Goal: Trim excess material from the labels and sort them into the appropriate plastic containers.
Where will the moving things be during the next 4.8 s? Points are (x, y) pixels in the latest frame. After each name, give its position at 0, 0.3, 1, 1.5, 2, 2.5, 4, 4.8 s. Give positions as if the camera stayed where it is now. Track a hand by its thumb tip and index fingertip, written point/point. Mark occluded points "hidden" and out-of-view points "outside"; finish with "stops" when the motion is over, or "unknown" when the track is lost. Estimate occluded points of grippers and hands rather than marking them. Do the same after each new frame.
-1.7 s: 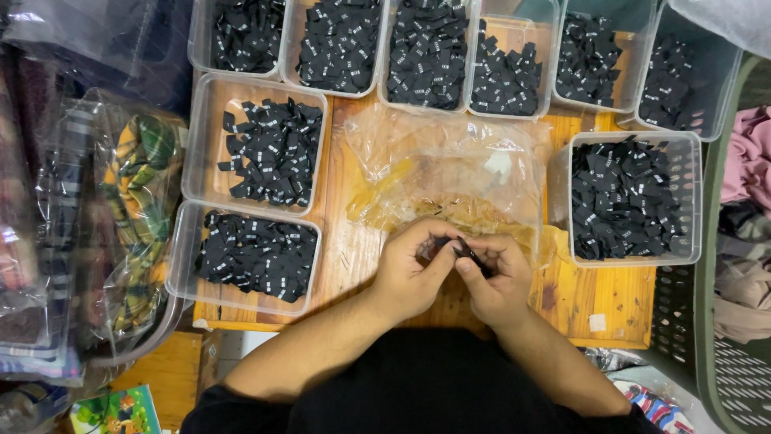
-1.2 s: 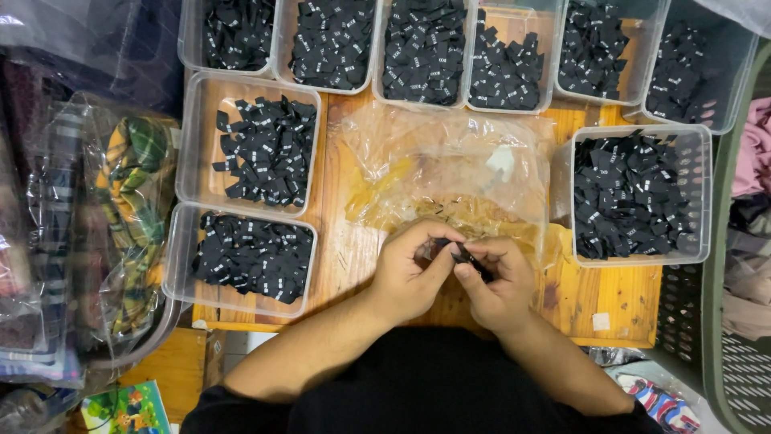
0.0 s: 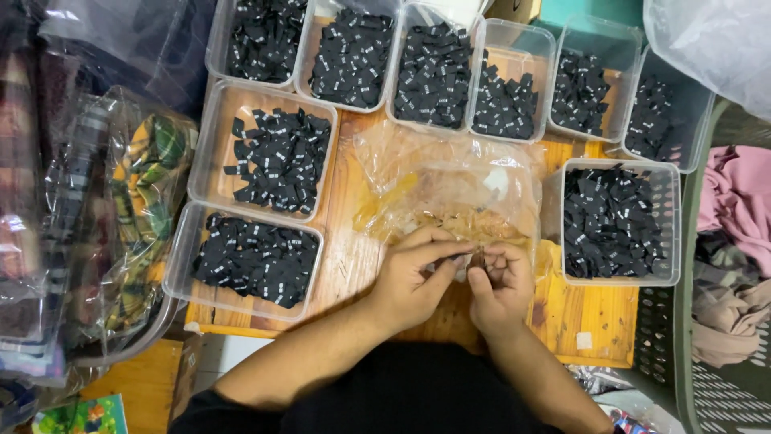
right hand: (474, 266)/(489, 246) (472, 256)/(480, 247) (470, 259)/(473, 255) (472, 258)/(476, 249) (464, 264)/(469, 259) (465, 261)/(471, 255) (464, 262)/(469, 257) (458, 263)/(463, 260)

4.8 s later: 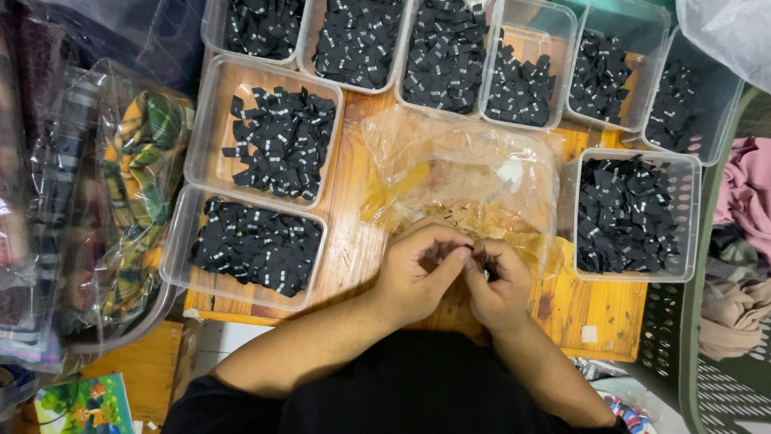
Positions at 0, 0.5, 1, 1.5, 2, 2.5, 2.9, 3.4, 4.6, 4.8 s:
small black thread snips: (487, 265) (484, 268) (486, 268) (488, 268) (496, 265) (506, 264) (505, 258) (500, 253) (476, 244) (475, 244)
small black fabric label: (469, 248) (470, 250) (469, 250) (470, 254) (472, 247) (477, 253) (476, 256) (469, 247) (459, 231) (457, 232)
left hand: (467, 246)/(472, 241) (469, 248)/(473, 243) (467, 248)/(473, 244) (468, 251)/(475, 249) (467, 247)/(469, 240) (475, 256)/(474, 248) (476, 260)/(478, 244) (463, 248)/(471, 240) (454, 233)/(456, 221) (453, 234)/(457, 224)
right hand: (464, 253)/(470, 250) (462, 256)/(464, 252) (462, 257)/(468, 254) (463, 254)/(468, 253) (475, 254)/(481, 242) (487, 253)/(490, 249) (480, 251)/(479, 250) (487, 258)/(491, 230) (473, 252)/(478, 235) (473, 253)/(477, 236)

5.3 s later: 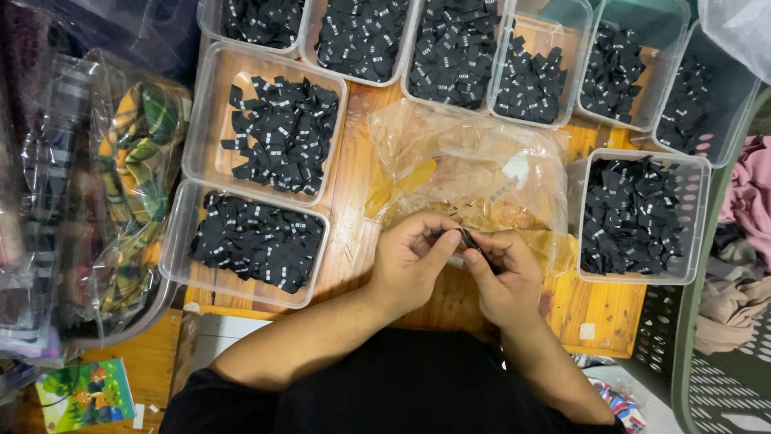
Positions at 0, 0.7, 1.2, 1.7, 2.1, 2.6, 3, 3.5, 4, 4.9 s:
left hand: (457, 231)/(461, 222) (459, 232)/(463, 225) (460, 231)/(464, 225) (463, 233)/(467, 229) (465, 236)/(467, 231) (462, 232)/(467, 228) (463, 235)/(468, 229) (462, 234)/(468, 228) (462, 236)/(466, 231) (465, 242)/(468, 239)

